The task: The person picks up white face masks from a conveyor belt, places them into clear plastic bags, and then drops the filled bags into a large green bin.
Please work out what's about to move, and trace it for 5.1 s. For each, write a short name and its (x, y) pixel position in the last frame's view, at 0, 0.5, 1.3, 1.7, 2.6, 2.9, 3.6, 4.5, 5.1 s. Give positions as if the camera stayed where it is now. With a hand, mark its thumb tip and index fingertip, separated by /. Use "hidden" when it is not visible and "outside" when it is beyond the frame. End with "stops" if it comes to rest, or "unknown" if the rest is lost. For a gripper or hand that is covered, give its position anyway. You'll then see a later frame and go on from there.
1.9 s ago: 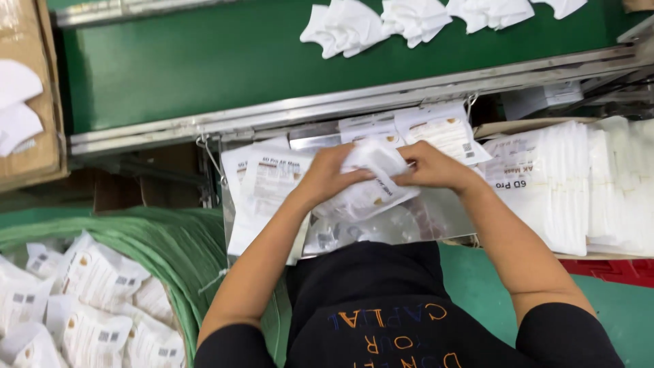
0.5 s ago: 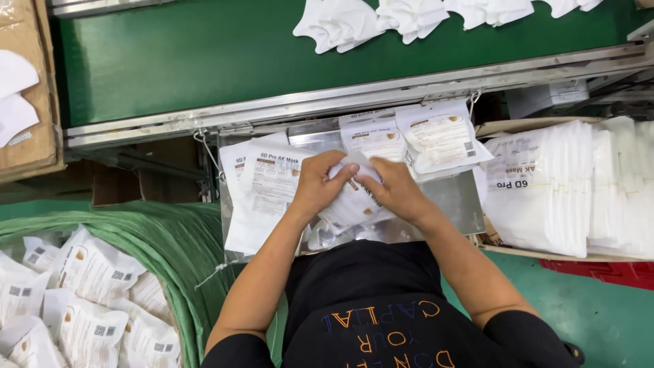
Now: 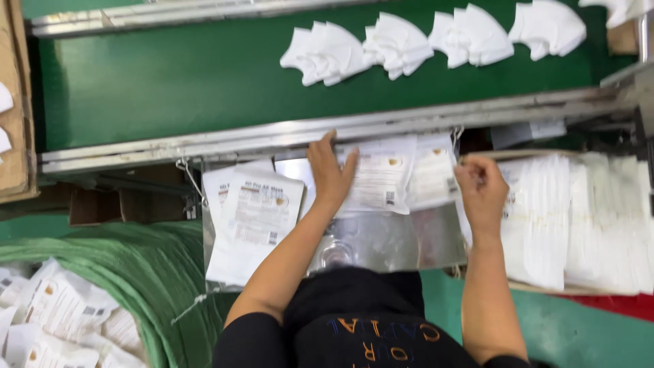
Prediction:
printed plastic mask bag: (376, 178) (375, 191) stops
printed plastic mask bag: (255, 223) (255, 223) (255, 223) (255, 223) (255, 223) (255, 223) (255, 223) (282, 223) (336, 205)
stack of white face masks: (325, 53) (301, 66) (360, 53) (381, 47) (366, 70) (430, 26) (348, 74) (344, 128) (356, 160)
left hand: (355, 149)/(340, 135) (308, 66)/(263, 60) (352, 61)/(345, 64) (367, 66)/(358, 57) (372, 103)/(365, 64) (317, 69)/(300, 47) (350, 119)/(352, 55) (275, 192)/(274, 182) (322, 188)/(323, 181)
right hand: (454, 171)/(463, 166) (344, 92)/(366, 46) (403, 66)/(416, 48) (459, 60)/(506, 21) (366, 97)/(374, 42) (412, 37)/(415, 39) (362, 111)/(365, 60) (359, 130)/(371, 117) (332, 188)/(338, 146)

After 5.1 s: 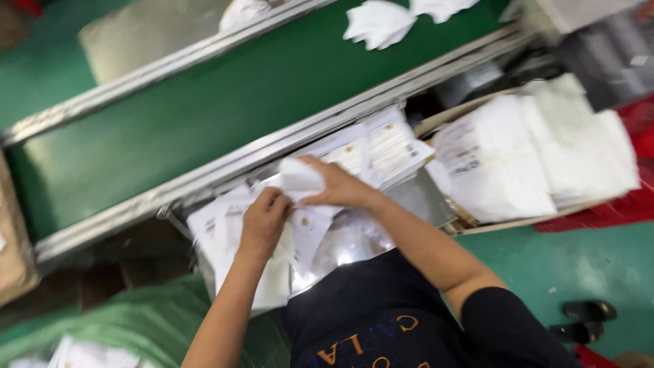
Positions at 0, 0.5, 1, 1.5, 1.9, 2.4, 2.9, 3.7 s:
printed plastic mask bag: (345, 162) (345, 162) (345, 162) (345, 162) (345, 162) (345, 162) (345, 162) (341, 196)
printed plastic mask bag: (305, 223) (290, 222) (301, 222) (308, 192) (347, 200) (345, 205) (305, 240) (366, 189)
printed plastic mask bag: (393, 146) (393, 146) (393, 146) (393, 146) (393, 146) (393, 146) (393, 146) (388, 176)
stack of white face masks: (301, 179) (298, 175) (292, 157) (304, 155) (338, 167) hidden hidden hidden
left hand: (290, 208)/(288, 201) (280, 206)/(275, 194) (304, 212)/(305, 204) (305, 195)/(272, 169) (336, 201)/(316, 170) (317, 198)/(309, 188) (282, 220)/(279, 217) (324, 197)/(292, 200)
right hand: (301, 205)/(295, 162) (311, 181)/(299, 154) (306, 173)/(287, 147) (327, 183)/(311, 162) (367, 178)/(358, 171) (360, 187)/(354, 189) (292, 226)/(295, 213) (390, 188)/(390, 166)

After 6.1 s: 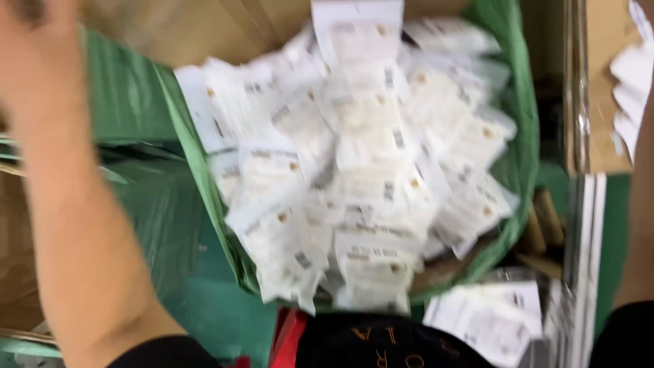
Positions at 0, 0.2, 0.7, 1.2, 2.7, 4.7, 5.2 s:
stack of white face masks: (624, 258) (624, 258) (624, 258) (624, 258) (624, 258) (648, 200) outside
large green woven sack: (353, 164) (353, 164) (353, 164) (353, 164) (368, 180) (394, 12) (394, 12)
brown cardboard liner: (445, 271) (445, 271) (384, 259) (406, 285) (404, 99) stops
left hand: (95, 14)/(72, 10) (257, 292)/(253, 283) (339, 265)/(333, 244) (330, 310)/(338, 287) (202, 233)/(192, 219) outside outside
right hand: (558, 103)/(560, 89) (470, 249)/(463, 239) (441, 246)/(435, 241) (509, 292)/(505, 268) (595, 192)/(582, 184) unknown

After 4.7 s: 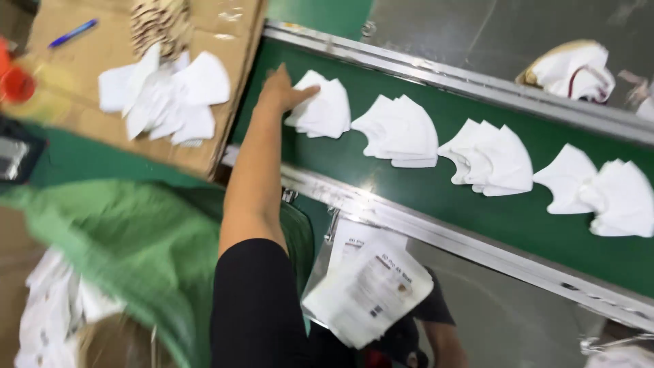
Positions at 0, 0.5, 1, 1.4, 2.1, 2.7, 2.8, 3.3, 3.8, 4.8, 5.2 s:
printed plastic mask bag: (370, 291) (370, 291) (370, 291) (370, 291) (370, 291) (370, 291) (370, 291) (370, 291) (370, 291) (370, 291) (380, 324)
stack of white face masks: (321, 105) (269, 81) (319, 98) (312, 99) (350, 117) (437, 138) (435, 148) (486, 186) (491, 273) (434, 309) (484, 285)
left hand: (315, 86)/(279, 56) (274, 71)/(262, 57) (330, 100)/(310, 62) (314, 100)/(273, 78) (342, 117)/(315, 98) (420, 179)/(424, 120) (423, 190)/(433, 124) (456, 210)/(452, 143) (437, 355)/(452, 288) outside/(453, 339) (399, 294)/(402, 290)

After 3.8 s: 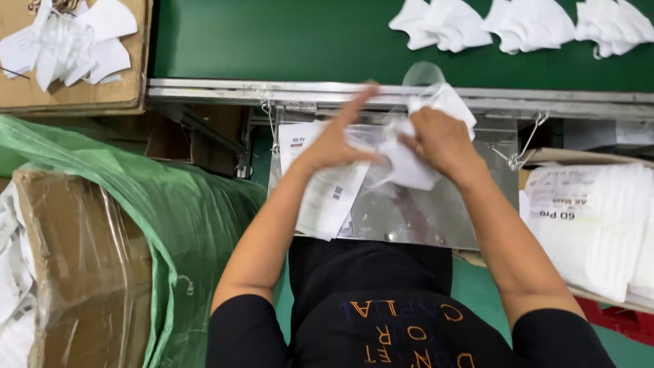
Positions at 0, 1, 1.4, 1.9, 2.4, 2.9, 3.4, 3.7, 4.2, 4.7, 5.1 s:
printed plastic mask bag: (332, 189) (332, 189) (342, 189) (383, 194) (379, 172) (381, 164) (392, 180) (402, 161) (394, 166) (400, 193) (407, 181)
stack of white face masks: (429, 138) (399, 201) (434, 165) (416, 155) (448, 155) (488, 126) (418, 135) (413, 107) (422, 129) hidden hidden
left hand: (377, 154)/(371, 89) (389, 219)/(402, 175) (348, 151)/(349, 145) (390, 181)/(389, 174) (404, 171)/(412, 166) (397, 174)/(398, 170) (410, 184)/(413, 178) (417, 157)/(421, 150) (404, 161)/(394, 128) (418, 178)/(412, 152) (413, 162)/(412, 152)
right hand: (401, 134)/(414, 118) (393, 215)/(401, 185) (444, 165)/(445, 150) (413, 170)/(416, 141) (464, 164)/(451, 142) (466, 129)/(468, 98) (423, 149)/(418, 126) (423, 127)/(426, 97) (432, 158)/(426, 132) (429, 185)/(419, 174) (423, 181)/(415, 171)

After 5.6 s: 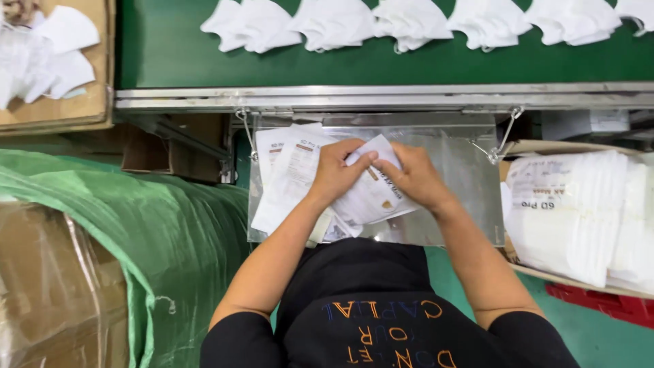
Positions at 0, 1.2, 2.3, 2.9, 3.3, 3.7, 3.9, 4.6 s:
printed plastic mask bag: (373, 186) (444, 159) stops
printed plastic mask bag: (293, 179) (293, 179) (293, 179) (293, 179) (293, 179) (293, 179) (293, 179) (373, 185)
stack of white face masks: (250, 26) (257, 10) (419, 15) (456, 105) (397, 194) (390, 198) (383, 199) (400, 155)
left hand: (375, 156)/(372, 151) (266, 24)/(228, 30) (375, 58)/(362, 16) (363, 154)/(366, 146) (382, 206)/(389, 159) (382, 207)/(388, 169) (374, 206)/(387, 169) (378, 169)/(385, 159)
right hand: (378, 167)/(379, 156) (321, 52)/(341, 9) (407, 30)/(413, 17) (406, 110)/(413, 96) (389, 198)/(400, 159) (374, 211)/(396, 167) (371, 214)/(381, 176) (409, 169)/(411, 142)

